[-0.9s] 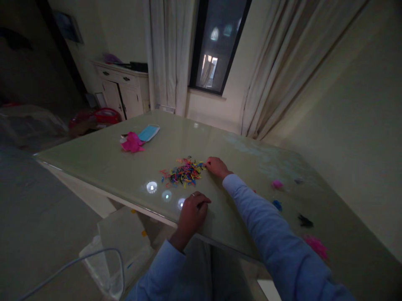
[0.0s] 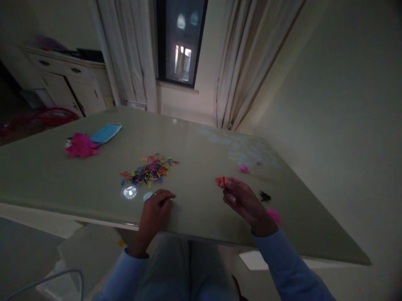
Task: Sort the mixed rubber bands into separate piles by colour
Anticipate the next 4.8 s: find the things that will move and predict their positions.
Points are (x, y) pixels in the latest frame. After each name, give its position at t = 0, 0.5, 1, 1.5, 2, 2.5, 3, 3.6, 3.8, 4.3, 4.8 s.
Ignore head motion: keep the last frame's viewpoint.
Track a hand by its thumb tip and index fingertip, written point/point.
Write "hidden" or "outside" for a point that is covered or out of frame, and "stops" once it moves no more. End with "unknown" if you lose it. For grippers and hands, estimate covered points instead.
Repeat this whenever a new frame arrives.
red rubber band: hidden hidden hidden hidden (126, 180) (129, 179) (193, 180) (221, 178) hidden hidden hidden
left hand: (169, 198)/(175, 198) (170, 198)/(175, 198) (170, 198)/(174, 198) (146, 191)/(150, 186) (127, 187)/(129, 188) (133, 182)/(134, 185) (195, 179)/(192, 179) (220, 177)/(221, 177) (219, 175)/(220, 175) (191, 187)/(192, 186) (181, 201)/(185, 199)
right hand: (226, 182)/(224, 185) (229, 178)/(227, 179) (231, 183)/(227, 185) (215, 218)/(213, 220) (217, 219)/(214, 221) (216, 220)/(214, 221) (217, 220)/(214, 221) (216, 222)/(213, 224) (216, 223)/(213, 224) (216, 223)/(214, 225) (181, 181)/(177, 180)

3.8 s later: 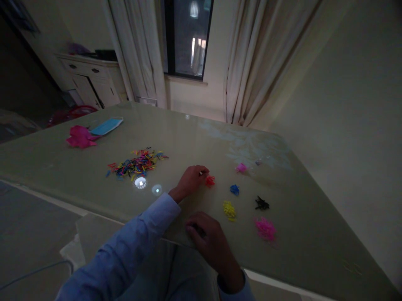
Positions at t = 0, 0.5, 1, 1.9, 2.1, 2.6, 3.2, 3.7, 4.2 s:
red rubber band: hidden hidden hidden (151, 165) (152, 165) (153, 165) (211, 173) (213, 178) hidden
left hand: (207, 174)/(210, 174) (170, 184)/(174, 183) (157, 198)/(162, 196) (157, 197)/(162, 195) stops
right hand: (189, 227)/(185, 229) (189, 227)/(186, 229) (158, 177)/(154, 176) (155, 166)/(152, 169) (154, 165)/(152, 169) (151, 169)/(155, 170) (212, 176)/(211, 179) (216, 180)/(214, 182) (182, 212)/(181, 214)

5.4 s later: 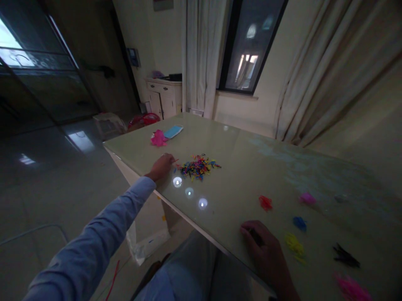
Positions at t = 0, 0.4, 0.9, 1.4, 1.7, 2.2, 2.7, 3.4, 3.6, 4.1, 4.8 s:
red rubber band: (176, 161) (215, 178) (259, 194) (263, 198) hidden hidden hidden hidden hidden hidden hidden
red rubber band: hidden hidden hidden hidden hidden hidden (205, 171) (218, 172) (250, 183) (270, 199) hidden
left hand: (173, 161)/(174, 163) (218, 180)/(213, 183) (258, 195)/(254, 199) (260, 196)/(261, 200) (242, 194)/(242, 195) (215, 191)/(215, 195) (212, 189)/(214, 192) stops
right hand: (244, 229)/(242, 230) (245, 229)/(243, 232) (244, 231)/(241, 230) (242, 232)/(240, 232) (243, 231)/(241, 231) (230, 204)/(228, 204) (206, 171)/(206, 173) (219, 171)/(219, 174) (247, 185)/(244, 192) (275, 201)/(275, 206) (254, 232)/(251, 234)

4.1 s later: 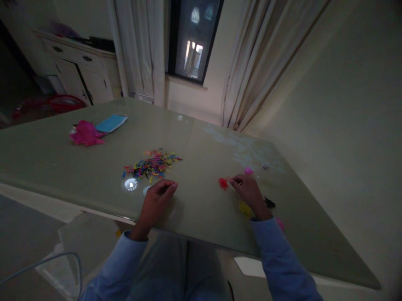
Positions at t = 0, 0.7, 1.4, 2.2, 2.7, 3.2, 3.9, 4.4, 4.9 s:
red rubber band: hidden hidden hidden (130, 168) (143, 163) (222, 176) (222, 181) hidden hidden
left hand: (177, 185)/(176, 188) (177, 185)/(175, 188) (127, 171)/(130, 168) (126, 167)/(130, 169) (142, 163)/(144, 166) (221, 177)/(219, 178) (220, 180)/(223, 182) (206, 183)/(207, 183) (183, 185)/(186, 186)
right hand: (231, 180)/(230, 184) (219, 213)/(216, 215) (219, 216)/(216, 219) (219, 219)/(217, 219) (219, 218)/(217, 219) (219, 217)/(217, 220) (218, 219)/(215, 220) (219, 218)/(216, 220) (202, 189)/(199, 191)

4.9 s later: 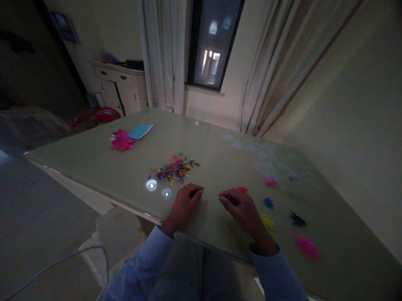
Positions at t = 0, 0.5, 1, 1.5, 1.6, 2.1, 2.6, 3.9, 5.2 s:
red rubber band: hidden hidden (197, 163) (197, 164) (197, 164) (196, 163) (197, 165) (270, 192) hidden
right hand: (221, 197)/(218, 198) (202, 162)/(199, 165) (200, 163)/(199, 167) (200, 164)/(200, 166) (200, 163)/(200, 165) (200, 163)/(199, 167) (200, 166)/(199, 166) (269, 198)/(265, 201) (241, 220)/(237, 220)

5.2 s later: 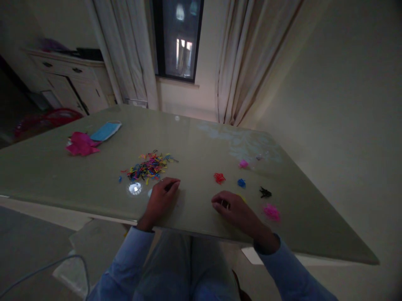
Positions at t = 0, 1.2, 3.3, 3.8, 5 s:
blue rubber band: (120, 179) (117, 181) (244, 183) hidden hidden
left hand: (178, 182)/(180, 183) (120, 177)/(121, 181) (245, 180)/(244, 183) (191, 190)/(193, 188) (174, 186)/(177, 185)
right hand: (215, 203)/(212, 204) (203, 211)/(200, 210) (204, 214)/(197, 210) (203, 209)/(199, 207) (198, 168)/(197, 175)

